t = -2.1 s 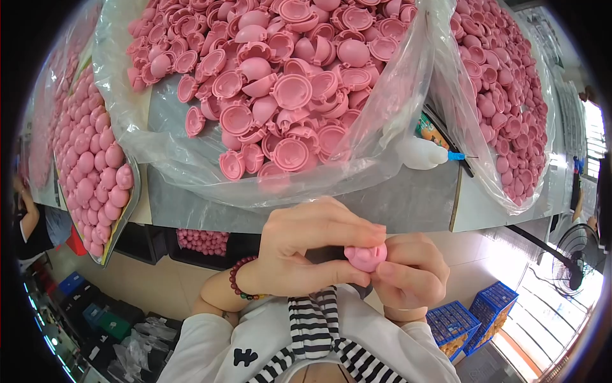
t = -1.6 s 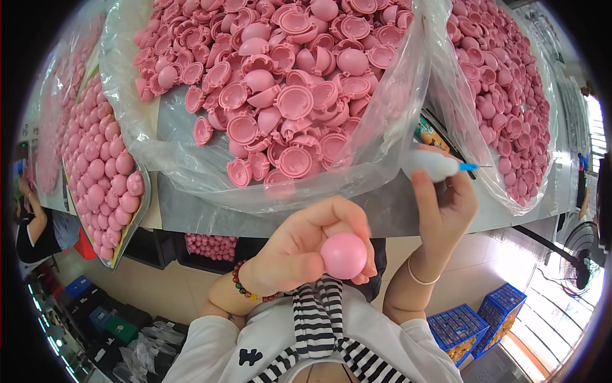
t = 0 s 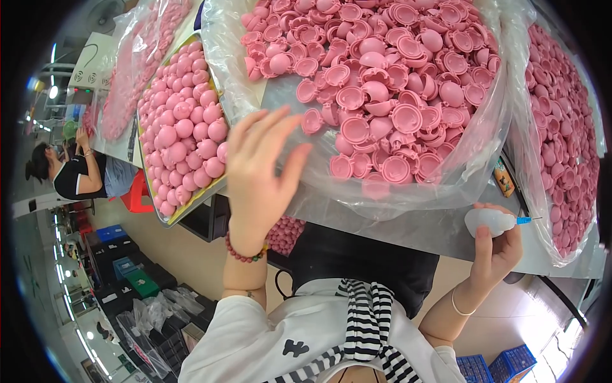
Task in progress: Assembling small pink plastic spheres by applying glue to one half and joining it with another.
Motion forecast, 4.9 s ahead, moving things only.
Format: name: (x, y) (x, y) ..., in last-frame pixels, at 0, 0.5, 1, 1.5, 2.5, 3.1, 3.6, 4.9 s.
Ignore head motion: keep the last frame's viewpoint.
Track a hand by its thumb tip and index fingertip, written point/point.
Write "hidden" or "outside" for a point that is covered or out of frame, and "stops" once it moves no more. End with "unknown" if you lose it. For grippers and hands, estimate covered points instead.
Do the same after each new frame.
white glue bottle with blue nozzle: (492, 222) (483, 276) (514, 271) (487, 307) (492, 300) (488, 195) stops
pink plastic half-shell: hidden (430, 255) (435, 256) (437, 256) (429, 254) (426, 267) (431, 255) (440, 249)
left hand: (297, 145)/(295, 120) (417, 259)/(436, 240) (423, 281)/(436, 230) (421, 283)/(435, 232) (420, 271)/(435, 239) (392, 270)/(434, 239) (419, 283)/(432, 226) (426, 278)/(438, 228)
right hand: (479, 225)/(491, 212) (486, 297)/(474, 254) (504, 304)/(517, 250) (461, 369)/(479, 284) (467, 364)/(488, 273) (502, 216)/(537, 201) (552, 204)/(560, 193) (483, 240)/(496, 221)

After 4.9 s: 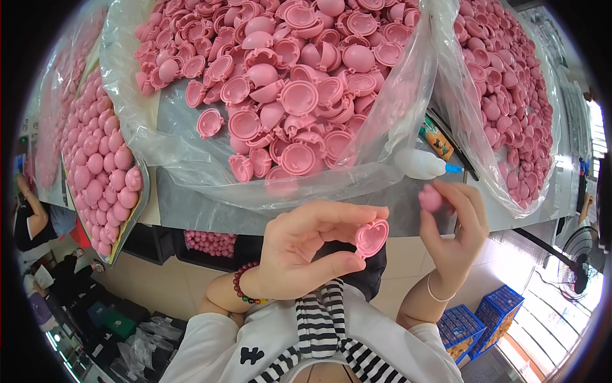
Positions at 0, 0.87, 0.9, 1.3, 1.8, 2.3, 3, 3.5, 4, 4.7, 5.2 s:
white glue bottle with blue nozzle: (423, 165) (423, 165) (423, 165) (423, 165) (437, 178) (434, 185) (437, 191) (423, 271) (455, 246) (435, 298) (448, 294)
pink plastic half-shell: (372, 237) (366, 251) (367, 251) (350, 265) (339, 244) (84, 162) hidden hidden hidden hidden hidden
pink plastic half-shell with tabs: (430, 198) (370, 255) (370, 254) (352, 265) (340, 245) (85, 161) hidden hidden hidden hidden hidden
pink plastic half-shell: hidden hidden hidden hidden hidden hidden (223, 118) (364, 242) (365, 240) (362, 239) (360, 242)
left hand: (362, 271)/(365, 214) (370, 282)/(376, 226) (370, 283)/(376, 228) (349, 308)/(367, 236) (318, 271)/(361, 237) (98, 159)/(88, 145) (221, 134)/(214, 121) (344, 252)/(355, 224) (354, 261)/(368, 209) (350, 268)/(352, 212) (344, 268)/(358, 219)
right hand: (428, 211)/(440, 189) (363, 264)/(381, 263) (363, 264)/(382, 263) (416, 230)/(459, 201) (421, 182)/(432, 170) (426, 189)/(433, 174) (426, 195)/(433, 177) (443, 292)/(417, 236) (462, 276)/(462, 210) (422, 354)/(424, 267) (434, 356)/(435, 256)

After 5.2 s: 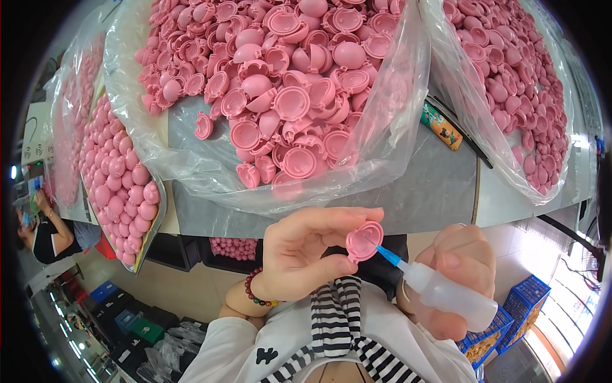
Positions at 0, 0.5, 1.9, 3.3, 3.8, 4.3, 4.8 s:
white glue bottle with blue nozzle: (447, 295) (461, 285) (438, 147) (438, 147) (457, 159) (456, 179) (450, 178)
pink plastic half-shell: (364, 241) (360, 234) (365, 246) (367, 246) (350, 255) (295, 266) hidden
pink plastic half-shell with tabs: hidden hidden (427, 186) (376, 248) (358, 252) (307, 262) hidden
left hand: (350, 268)/(359, 218) (354, 250)/(357, 218) (350, 267)/(369, 209) (372, 282)/(373, 229) (322, 271)/(369, 235) (289, 289)/(285, 250) (155, 159)/(139, 136)
right hand: (438, 359)/(437, 254) (457, 331)/(474, 242) (431, 207)/(440, 178) (378, 251)/(390, 251) (447, 167)/(462, 149) (453, 190)/(459, 162) (451, 187)/(454, 158)

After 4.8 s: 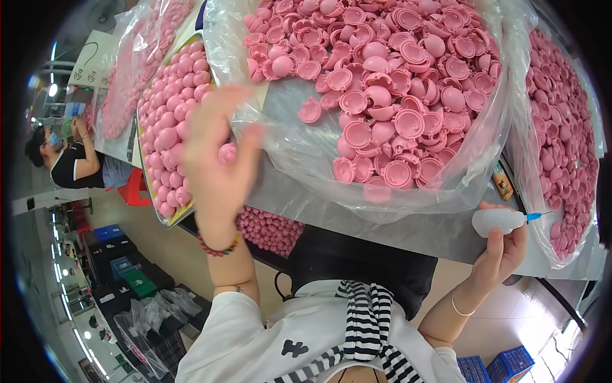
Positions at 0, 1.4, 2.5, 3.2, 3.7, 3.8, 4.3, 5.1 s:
white glue bottle with blue nozzle: (500, 221) (508, 282) (492, 293) (487, 198) stops
pink plastic half-shell: (310, 110) (431, 259) (430, 251) (422, 270) (436, 257) (434, 255) (437, 262) (440, 268)
pink plastic half-shell with tabs: hidden hidden hidden hidden hidden hidden (494, 229) (445, 269)
left hand: (250, 124)/(242, 95) (410, 281)/(432, 230) (407, 272)/(432, 231) (395, 262)/(421, 249) (415, 272)/(441, 230) (418, 271)/(438, 227) (415, 263)/(444, 233) (426, 279)/(444, 250)
right hand: (497, 229)/(503, 207) (498, 326)/(515, 265) (469, 356)/(490, 266) (478, 212)/(509, 189) (550, 221)/(559, 210) (550, 222)/(559, 211) (491, 239)/(507, 217) (431, 274)/(453, 258)

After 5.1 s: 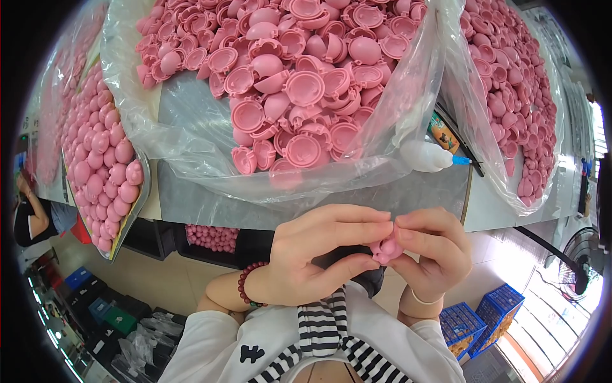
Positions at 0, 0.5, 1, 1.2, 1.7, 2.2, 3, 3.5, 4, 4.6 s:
white glue bottle with blue nozzle: (428, 156) (428, 156) (428, 156) (430, 155) (441, 180) (440, 181) (454, 230) (427, 254) (456, 301) (447, 293)
pink plastic half-shell: (382, 249) (370, 243) (343, 276) (349, 261) (295, 283) hidden hidden hidden hidden hidden
pink plastic half-shell with tabs: (390, 248) (374, 245) (344, 277) (350, 261) (296, 283) hidden hidden hidden hidden hidden
pink plastic half-shell: hidden hidden hidden hidden hidden hidden (236, 173) (363, 229) (366, 240) (370, 245)
left hand: (371, 262)/(383, 227) (372, 275)/(379, 220) (323, 315)/(365, 247) (319, 286)/(370, 242) (291, 294)/(294, 265) (144, 158)/(130, 142) (230, 191)/(220, 170) (358, 259)/(363, 196) (350, 269)/(362, 213) (354, 275)/(361, 218)
right hand: (376, 255)/(396, 236) (377, 254)/(392, 253) (440, 197)/(463, 186) (415, 167)/(435, 152) (427, 185)/(438, 171) (423, 186)/(434, 169) (440, 246)/(438, 208) (421, 282)/(411, 224) (433, 359)/(449, 272) (430, 355)/(434, 258)

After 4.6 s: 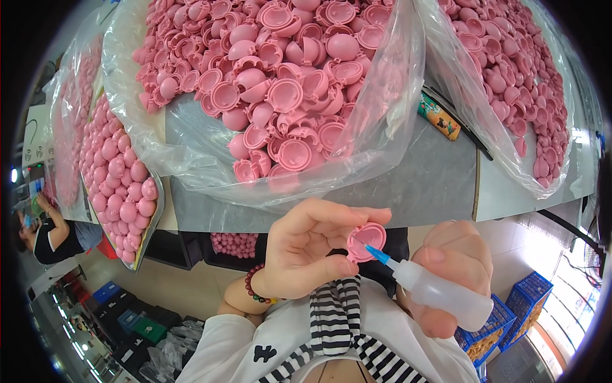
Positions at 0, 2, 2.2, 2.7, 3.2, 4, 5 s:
white glue bottle with blue nozzle: (440, 292) (421, 140) (421, 140) (421, 140) (421, 140) (421, 140) (436, 171)
pink plastic half-shell: (366, 242) (372, 235) (375, 241) (382, 235) (380, 237) (342, 255) (122, 181)
pink plastic half-shell with tabs: hidden (433, 178) (433, 174) (410, 245) (388, 238) (345, 257) (125, 179)
left hand: (353, 273)/(355, 216) (347, 247)/(375, 201) (347, 246)/(385, 206) (376, 258)/(378, 215) (382, 267)/(383, 209) (303, 278)/(361, 232) (134, 188)/(116, 175)
right hand: (426, 358)/(429, 253) (448, 194)/(451, 185) (461, 187)/(463, 171) (399, 241)/(418, 217) (381, 242)/(401, 229) (441, 202)/(476, 168) (427, 179)/(436, 159)

